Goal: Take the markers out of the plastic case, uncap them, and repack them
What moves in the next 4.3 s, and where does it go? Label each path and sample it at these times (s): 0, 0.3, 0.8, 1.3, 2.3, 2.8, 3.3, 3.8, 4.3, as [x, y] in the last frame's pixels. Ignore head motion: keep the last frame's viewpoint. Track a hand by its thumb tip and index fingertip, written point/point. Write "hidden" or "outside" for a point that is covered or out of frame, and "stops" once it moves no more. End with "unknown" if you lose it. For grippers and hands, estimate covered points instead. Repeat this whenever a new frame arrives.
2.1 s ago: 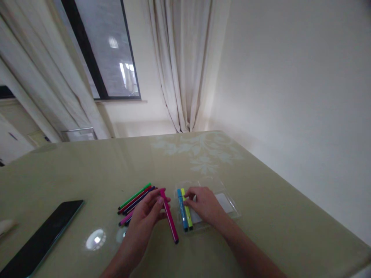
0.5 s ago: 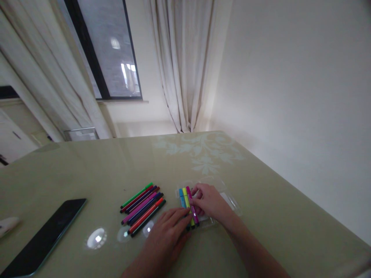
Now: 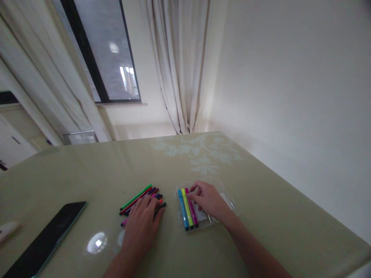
dark green marker: [160, 208] [164, 220] [175, 216] [175, 219] [195, 206] [191, 212] stops
orange marker: [131, 231] [131, 231] [131, 231] [131, 231] [131, 231] [163, 212] [174, 215] [174, 221] [197, 196]
left hand: [162, 207]/[161, 207] [169, 202]/[168, 201] [170, 199]/[166, 198] [171, 202]/[164, 205] [190, 241]/[201, 221] [165, 207]/[163, 211] [168, 199]/[166, 198] [173, 203]/[164, 203] [184, 224]/[186, 210]
right hand: [188, 195]/[191, 194] [182, 192]/[183, 198] [173, 210]/[173, 205] [171, 216]/[169, 210] [195, 201]/[197, 197] [191, 191]/[193, 192] [173, 206]/[175, 206] [172, 212]/[172, 210] [192, 191]/[191, 192]

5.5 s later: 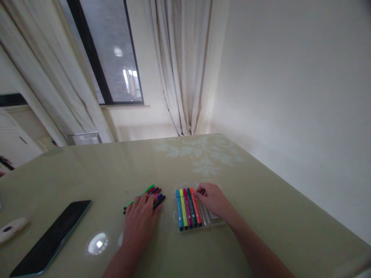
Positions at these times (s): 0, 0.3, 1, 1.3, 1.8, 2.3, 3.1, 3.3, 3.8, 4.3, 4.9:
clear plastic marker case: [203, 207] [203, 207] [203, 207] [203, 207] [202, 207] [201, 207] [189, 207] stops
black marker: [159, 202] [163, 204] [177, 210] [185, 202] [197, 205] [197, 206] [181, 194] stops
dark blue marker: [159, 197] [159, 197] [159, 197] [159, 197] [159, 197] [159, 197] [153, 191] [163, 205] [176, 218] [175, 220] [193, 206]
left hand: [158, 203]/[157, 200] [164, 197]/[166, 197] [173, 201]/[173, 192] [177, 207]/[179, 199] [186, 228]/[196, 213] [186, 228]/[199, 216] [152, 194]/[152, 196] [161, 192]/[161, 188] [177, 201]/[177, 202] [177, 202]/[176, 200] [188, 233]/[198, 215]
right hand: [196, 193]/[196, 196] [187, 191]/[188, 197] [175, 209]/[177, 202] [184, 203]/[185, 191] [197, 203]/[196, 195] [198, 205]/[200, 200] [186, 201]/[186, 201] [182, 196]/[182, 201] [174, 214]/[175, 204] [174, 219]/[175, 206] [194, 202]/[192, 195]

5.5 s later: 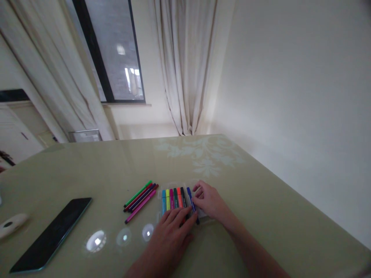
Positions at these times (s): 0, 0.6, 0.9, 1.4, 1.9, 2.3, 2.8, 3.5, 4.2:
pink marker: [141, 206] [141, 206] [141, 206] [154, 198] [164, 207] [179, 215] [189, 204] [196, 203] [194, 205]
brown marker: [145, 198] [145, 198] [145, 198] [145, 198] [145, 198] [145, 198] [145, 198] [145, 198] [153, 191]
left hand: [186, 232]/[199, 214] [188, 231]/[199, 216] [189, 227]/[198, 215] [151, 198]/[150, 202] [162, 192]/[162, 188] [174, 199]/[174, 197] [177, 207]/[178, 197] [187, 228]/[200, 216] [147, 197]/[146, 197]
right hand: [193, 200]/[192, 193] [192, 202]/[191, 201] [192, 204]/[191, 203] [190, 196]/[191, 199] [181, 197]/[183, 205] [177, 201]/[177, 206] [184, 199]/[185, 194] [194, 198]/[194, 197] [192, 194]/[192, 196]

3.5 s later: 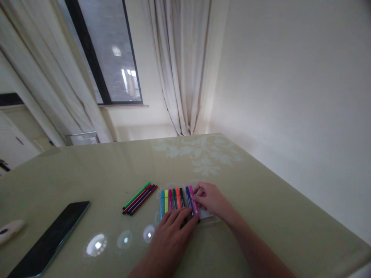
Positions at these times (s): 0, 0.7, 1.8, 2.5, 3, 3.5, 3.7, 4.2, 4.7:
brown marker: [144, 200] [152, 192] [182, 193] [197, 204] [196, 209] stops
dark purple marker: [141, 199] [141, 199] [141, 199] [141, 199] [141, 199] [149, 193] [167, 195] [182, 195] [182, 197]
left hand: [187, 228]/[199, 215] [146, 199]/[145, 199] [178, 206]/[180, 200] [189, 234]/[201, 216] [178, 216]/[183, 205] [146, 198]/[146, 199] [163, 200]/[165, 196] [177, 206]/[179, 197] [178, 210]/[183, 202]
right hand: [193, 198]/[193, 196] [191, 194]/[191, 196] [182, 195]/[180, 192] [196, 195]/[193, 193] [197, 195]/[198, 198] [193, 191]/[194, 196] [181, 198]/[181, 199] [183, 194]/[182, 192] [184, 195]/[182, 192]

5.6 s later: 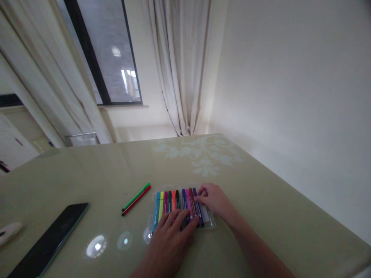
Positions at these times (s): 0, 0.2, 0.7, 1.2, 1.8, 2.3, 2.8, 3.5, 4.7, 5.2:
red marker: [136, 201] [136, 201] [144, 196] [179, 200] [202, 201] [199, 208] stops
bright green marker: [136, 197] [136, 197] [136, 197] [136, 197] [136, 197] [136, 197] [136, 197] [184, 198] [206, 205] [206, 208]
left hand: [183, 233]/[198, 218] [189, 236]/[199, 218] [138, 200]/[138, 202] [173, 204]/[176, 204] [187, 233]/[199, 218] [195, 244]/[203, 219] [156, 200]/[159, 195] [172, 204]/[176, 203] [157, 201]/[152, 191] [160, 204]/[155, 195]
right hand: [195, 198]/[197, 198] [195, 198]/[199, 199] [193, 193]/[197, 198] [177, 199]/[178, 203] [197, 188]/[197, 191] [195, 196]/[199, 198] [195, 190]/[201, 197] [178, 198]/[177, 200] [200, 192]/[199, 195] [201, 196]/[199, 190]

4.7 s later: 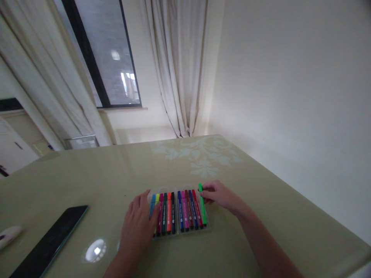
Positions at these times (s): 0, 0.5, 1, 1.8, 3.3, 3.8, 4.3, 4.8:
clear plastic marker case: [177, 212] [177, 212] [177, 212] [177, 207] [170, 205] [171, 216] [172, 222] [169, 229]
bright green marker: [202, 205] [203, 207] [204, 207] [202, 206] [167, 214] [172, 225] [174, 234] [172, 238]
left hand: [157, 202]/[152, 193] [159, 206]/[155, 197] [159, 206]/[154, 197] [145, 189]/[149, 185] [174, 209]/[175, 196] [177, 212]/[177, 198] [178, 215]/[178, 199] [175, 218]/[175, 205]
right hand: [199, 192]/[198, 196] [201, 197]/[198, 191] [202, 197]/[201, 194] [197, 191]/[203, 199] [173, 211]/[161, 202] [185, 197]/[179, 184] [185, 196]/[177, 188] [184, 200]/[175, 191]

